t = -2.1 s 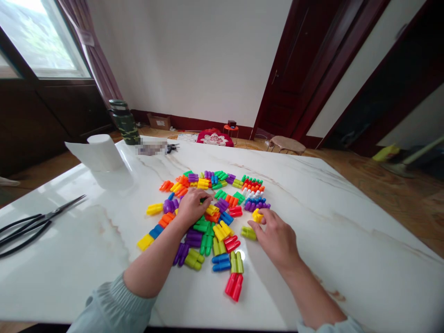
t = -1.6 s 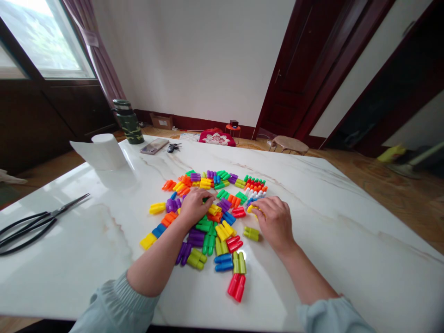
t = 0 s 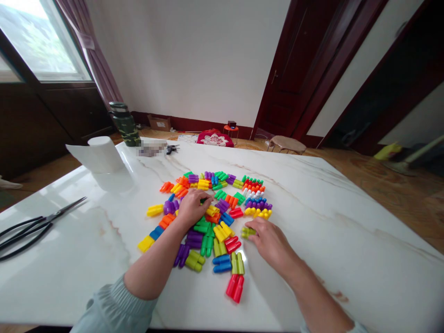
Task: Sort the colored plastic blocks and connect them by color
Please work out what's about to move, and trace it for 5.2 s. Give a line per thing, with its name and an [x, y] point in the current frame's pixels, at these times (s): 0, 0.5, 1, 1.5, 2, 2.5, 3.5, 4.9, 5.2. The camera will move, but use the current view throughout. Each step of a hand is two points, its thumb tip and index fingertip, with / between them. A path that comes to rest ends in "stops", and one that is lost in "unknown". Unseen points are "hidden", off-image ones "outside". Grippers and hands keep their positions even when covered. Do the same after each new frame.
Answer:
lime green plastic block: [248, 231] [244, 230] [244, 228] [255, 218] [249, 217] [240, 231] [251, 217] stops
lime green plastic block: [219, 248] [219, 248] [219, 248] [219, 248] [219, 248] [219, 248] [219, 248] [217, 244] [250, 225]
right hand: [251, 235]/[244, 228] [255, 225]/[250, 226] [250, 234]/[237, 223] [261, 221]/[256, 210] [255, 219]/[250, 212] [240, 253]/[242, 250] [257, 218]/[254, 213] [217, 246]/[211, 241] [244, 228]/[243, 224]

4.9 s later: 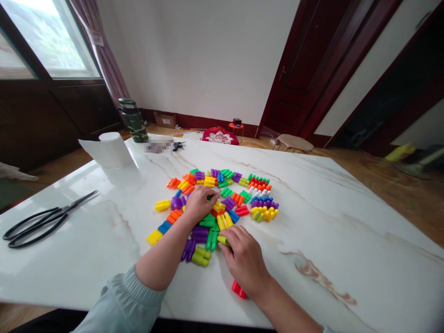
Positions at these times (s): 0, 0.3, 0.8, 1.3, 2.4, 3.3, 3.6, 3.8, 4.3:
lime green plastic block: [223, 240] [257, 223] [277, 226] [271, 209] [267, 201] [266, 217] stops
lime green plastic block: [249, 261] [249, 261] [249, 261] [249, 261] [249, 261] [249, 261] [249, 261] [248, 262] [233, 236]
red plastic block: [239, 290] [239, 290] [239, 290] [239, 290] [239, 290] [239, 290] [239, 290] [240, 283] [227, 250]
blue plastic block: [232, 258] [232, 258] [232, 258] [232, 258] [232, 258] [232, 258] [232, 258] [232, 258] [215, 248]
red plastic block: [238, 241] [238, 241] [238, 241] [238, 241] [238, 241] [238, 241] [238, 241] [238, 241] [223, 233]
right hand: [223, 242]/[218, 238] [251, 226]/[250, 222] [273, 226]/[271, 221] [275, 212]/[274, 208] [271, 204]/[271, 200] [272, 218]/[275, 217] [260, 245]/[262, 234] [246, 294]/[240, 242] [232, 242]/[233, 223]

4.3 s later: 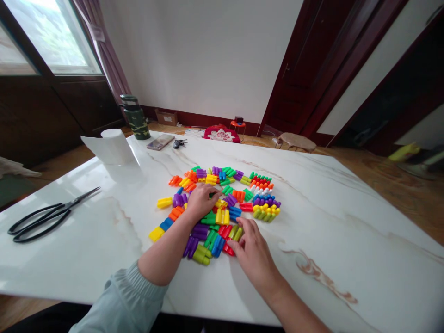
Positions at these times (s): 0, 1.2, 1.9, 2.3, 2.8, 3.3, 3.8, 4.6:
lime green plastic block: [236, 234] [237, 241] [249, 216] [260, 211] [288, 219] [278, 217] stops
red plastic block: [229, 248] [234, 259] [235, 215] [244, 206] stops
left hand: [220, 193]/[220, 196] [219, 193]/[221, 196] [221, 187]/[221, 189] [233, 208]/[233, 205] [229, 206]/[231, 198] [229, 206]/[231, 197] [227, 204]/[228, 197] [223, 188]/[234, 170]
right hand: [233, 240]/[234, 221] [238, 247]/[235, 234] [245, 217]/[247, 219] [257, 212]/[258, 213] [292, 222]/[290, 216] [286, 218]/[288, 213] [239, 227]/[239, 231] [241, 228]/[237, 231]

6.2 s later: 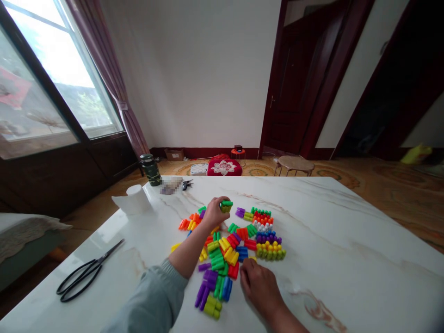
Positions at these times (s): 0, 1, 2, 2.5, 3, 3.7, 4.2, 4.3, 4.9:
bunch of green and lime blocks: [225, 206] [221, 256] [229, 259] [231, 259] [226, 249] stops
right hand: [246, 271]/[244, 273] [230, 256]/[231, 251] [238, 258]/[236, 260] [243, 253]/[242, 256] [255, 231]/[243, 219] [240, 223]/[236, 214] [247, 224]/[240, 221] [243, 222]/[238, 215] [242, 217]/[234, 214]

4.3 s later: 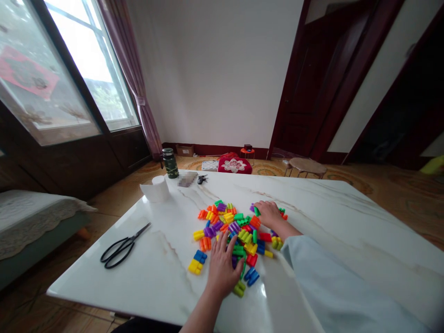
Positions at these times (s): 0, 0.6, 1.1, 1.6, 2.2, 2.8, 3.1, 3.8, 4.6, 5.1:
purple plastic block: [253, 208] [252, 208] [250, 210] [262, 248] [245, 225] stops
joined yellow, blue and orange blocks: [200, 256] [200, 256] [200, 256] [200, 256] [200, 256] [202, 253] [203, 251] [211, 242] [230, 220] [231, 231]
left hand: [240, 260]/[237, 237] [240, 261]/[237, 237] [240, 260]/[237, 236] [239, 259]/[236, 237] [237, 257]/[236, 239] [213, 249]/[209, 234] [210, 249]/[204, 233] [219, 244]/[215, 232] [232, 220]/[230, 212] unknown
right hand: [258, 216]/[253, 210] [257, 212]/[249, 209] [250, 208]/[248, 207] [254, 248]/[256, 241] [263, 256]/[261, 259] stops

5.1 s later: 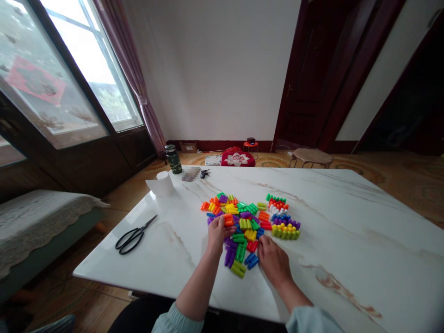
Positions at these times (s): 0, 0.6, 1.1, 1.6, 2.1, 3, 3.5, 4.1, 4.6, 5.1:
joined yellow, blue and orange blocks: [231, 220] [233, 231] [233, 231] [233, 231] [233, 231] [233, 231] [233, 231] [233, 231] hidden hidden
orange plastic block: [212, 207] [212, 207] [216, 206] [218, 205] [221, 205] [224, 207] [225, 208] [222, 213] [215, 209] [215, 209]

